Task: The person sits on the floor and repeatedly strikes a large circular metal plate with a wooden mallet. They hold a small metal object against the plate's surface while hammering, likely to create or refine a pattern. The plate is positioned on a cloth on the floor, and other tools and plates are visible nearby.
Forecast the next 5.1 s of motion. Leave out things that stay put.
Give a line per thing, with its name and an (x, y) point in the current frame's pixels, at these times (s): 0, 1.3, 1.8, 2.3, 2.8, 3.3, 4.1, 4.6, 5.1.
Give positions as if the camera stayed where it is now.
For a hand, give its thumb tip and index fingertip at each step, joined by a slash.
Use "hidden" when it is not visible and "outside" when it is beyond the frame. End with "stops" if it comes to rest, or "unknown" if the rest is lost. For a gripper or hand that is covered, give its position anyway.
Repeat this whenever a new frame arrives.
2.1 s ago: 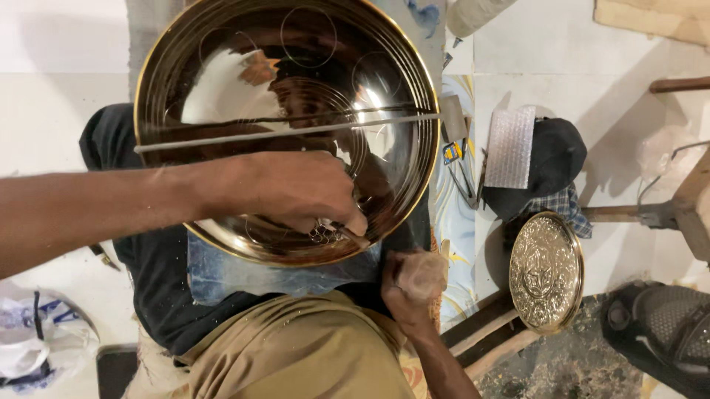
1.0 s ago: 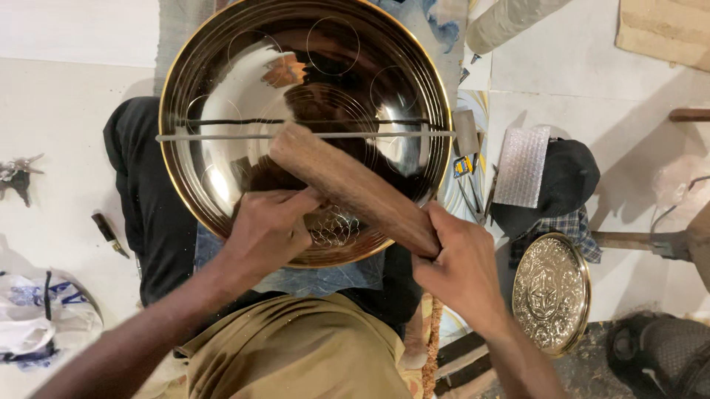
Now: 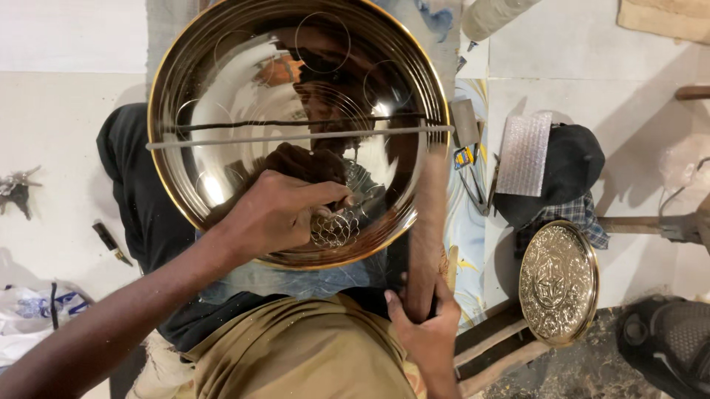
wooden stick mallet: (426, 235) (400, 250) (380, 248) (347, 203) (290, 163) (396, 167) (216, 184) (211, 188) (305, 209)
small metal chisel: (331, 208) (328, 246) (319, 232) (311, 219) (305, 208) (247, 210) (251, 230) (259, 228) (283, 230)
left hand: (307, 208)/(347, 191) (303, 236)/(351, 248) (290, 223)/(335, 229) (296, 226)/(326, 205) (286, 230)/(301, 201) (266, 220)/(256, 208) (246, 242)/(240, 215) (253, 246)/(253, 227) (266, 251)/(289, 215)
right hand: (391, 295)/(409, 280) (373, 303)/(391, 297) (384, 301)/(405, 285) (400, 273)/(412, 248) (400, 242)/(401, 205) (358, 266)/(374, 243) (335, 250)/(322, 199) (344, 227)/(337, 190) (390, 264)/(391, 232)

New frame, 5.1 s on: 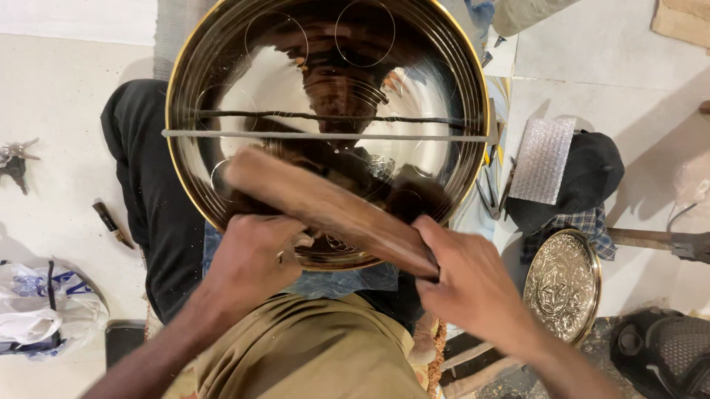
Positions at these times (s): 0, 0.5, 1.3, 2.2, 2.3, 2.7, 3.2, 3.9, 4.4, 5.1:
wooden stick mallet: (333, 213) (409, 254) (367, 247) (371, 236) (404, 242) (328, 193) (254, 186) (370, 186) (389, 258) (386, 251)
small metal chisel: (308, 234) (329, 248) (325, 256) (317, 227) (307, 218) (303, 223) (302, 236) (332, 235) (333, 259) (333, 253)
left hand: (289, 254)/(316, 218) (302, 251)/(349, 243) (290, 248)/(341, 254) (293, 238)/(331, 224) (299, 223)/(325, 212) (281, 242)/(300, 211) (290, 245)/(302, 223) (299, 251)/(333, 229) (308, 256)/(351, 257) (297, 236)/(343, 246)
right hand: (419, 277)/(422, 244) (378, 313)/(394, 294) (363, 310)/(382, 295) (356, 307)/(375, 290) (356, 304)/(378, 289) (368, 274)/(384, 248) (379, 255)/(381, 215) (402, 281)/(414, 258) (366, 304)/(384, 293) (360, 307)/(379, 301)

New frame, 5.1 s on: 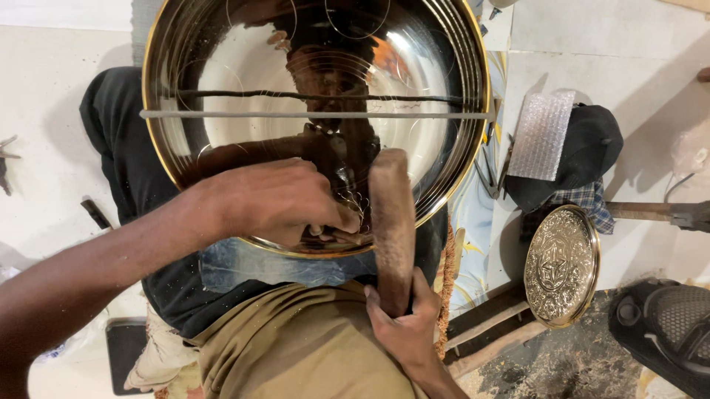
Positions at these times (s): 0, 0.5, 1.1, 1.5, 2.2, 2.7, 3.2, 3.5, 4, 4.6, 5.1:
wooden stick mallet: (393, 231) (376, 220) (383, 215) (379, 191) (285, 183) (291, 168) (438, 188) (381, 216) (401, 239) (393, 221) (371, 172)
small metal chisel: (341, 234) (336, 231) (335, 226) (318, 195) (303, 222) (326, 219) (349, 217) (346, 235) (350, 234) (353, 223) (332, 207)
left hand: (303, 218)/(350, 226) (300, 221)/(339, 226) (283, 222)/(337, 212) (312, 204)/(320, 181) (298, 221)/(311, 203) (300, 225)/(319, 197) (322, 231)/(357, 204) (313, 224)/(359, 218) (302, 218)/(363, 222) (306, 218)/(356, 218) (294, 224)/(339, 194)
right hand: (369, 288)/(388, 281) (374, 280)/(390, 267) (377, 276)/(392, 262) (367, 279)/(395, 265) (415, 233)/(412, 198) (414, 239)/(420, 198) (401, 258)/(421, 234) (387, 290)/(403, 274) (374, 296)/(394, 291) (392, 278)/(407, 267) (399, 257)/(413, 235)

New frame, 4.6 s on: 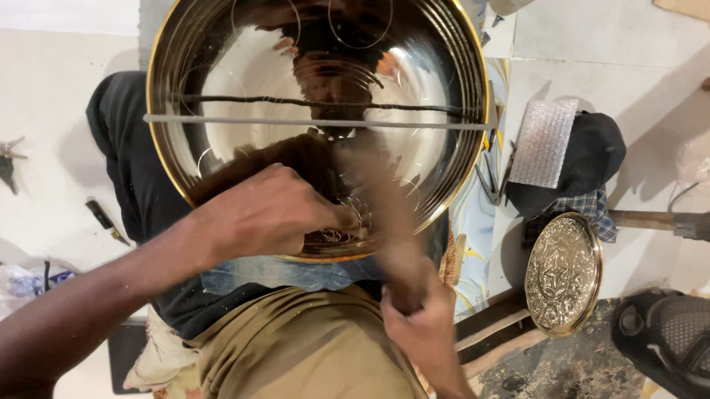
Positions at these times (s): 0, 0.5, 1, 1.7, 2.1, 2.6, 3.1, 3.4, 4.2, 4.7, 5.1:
wooden stick mallet: (388, 227) (366, 179) (422, 185) (364, 164) (271, 105) (264, 98) (325, 161) (334, 175) (382, 194) (378, 222) (430, 280)
small metal chisel: (346, 229) (326, 213) (323, 218) (302, 195) (307, 197) (315, 196) hidden hidden (342, 218) (311, 222) (290, 229)
left hand: (300, 223)/(349, 224) (288, 229)/(334, 200) (286, 237)/(323, 206) (286, 208)/(297, 185) (287, 214)/(294, 187) (297, 219)/(308, 191) (299, 210)/(325, 187) (303, 217)/(331, 192) (298, 213)/(352, 211) (264, 201)/(325, 213) (244, 207)/(313, 220)
right hand: (386, 284)/(401, 273) (392, 264)/(406, 242) (379, 264)/(396, 245) (368, 262)/(390, 238) (379, 234)/(387, 193) (391, 227)/(399, 184) (406, 247)/(415, 211) (415, 250)/(422, 218) (380, 262)/(397, 249) (344, 296)/(362, 287) (349, 292)/(367, 282)

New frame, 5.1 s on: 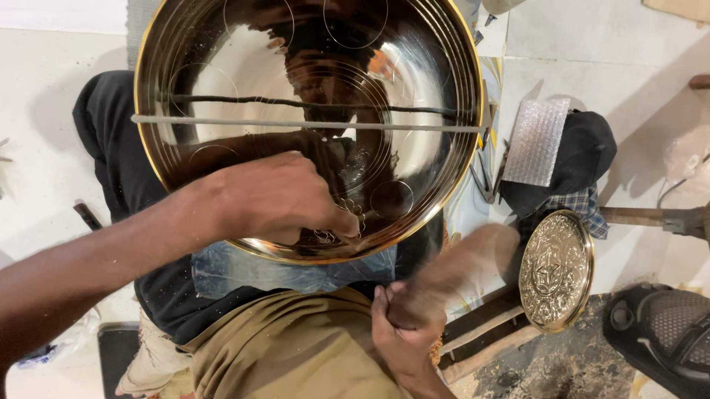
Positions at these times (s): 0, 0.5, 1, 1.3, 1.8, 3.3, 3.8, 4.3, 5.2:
wooden stick mallet: (453, 275) (341, 178) (314, 140) (386, 101) (365, 137) (287, 156) (297, 146) (352, 151) (425, 204)
small metal chisel: (342, 235) (334, 218) (327, 201) (332, 200) (313, 192) hidden hidden hidden (384, 203)
left hand: (303, 217)/(361, 227) (283, 219)/(335, 198) (287, 226)/(319, 192) (293, 225)/(327, 190) (306, 198)/(310, 187) (322, 210)/(324, 185) (331, 211)/(336, 202) (339, 220)/(343, 212) (352, 201)/(390, 196)
right hand: (381, 287)/(397, 278) (385, 269)/(402, 244) (389, 240)/(399, 210) (394, 226)/(404, 198) (375, 241)/(395, 214) (429, 219)/(428, 182) (426, 228)/(429, 186) (430, 244)/(437, 208) (408, 267)/(428, 263)

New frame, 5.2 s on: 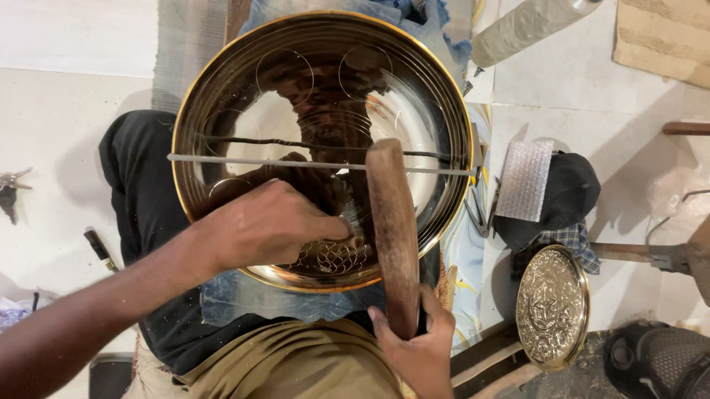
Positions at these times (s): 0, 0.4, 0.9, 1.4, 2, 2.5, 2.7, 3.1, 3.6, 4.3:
wooden stick mallet: (395, 237) (455, 285) (353, 218) (294, 199) (275, 193) (307, 165) (270, 162) (251, 196) (254, 146) (367, 206)
small metal chisel: (342, 236) (344, 250) hidden hidden hidden (295, 216) (286, 217) (299, 220) (313, 224) hidden
left hand: (306, 233)/(349, 229) (302, 233)/(361, 243) (289, 243)/(320, 228) (294, 252)/(310, 222) (280, 236)/(294, 226) (287, 224)/(292, 209) (275, 225)/(280, 202) (279, 232)/(285, 214) (297, 238)/(311, 212) (313, 243)/(348, 224)
right hand: (375, 309)/(397, 305) (378, 315)/(394, 310) (389, 290)/(407, 265) (399, 279)/(404, 237) (380, 276)/(382, 239) (372, 260)/(382, 231) (384, 267)/(383, 214) (400, 250)/(396, 206) (405, 259)/(409, 218) (416, 294)/(428, 261)

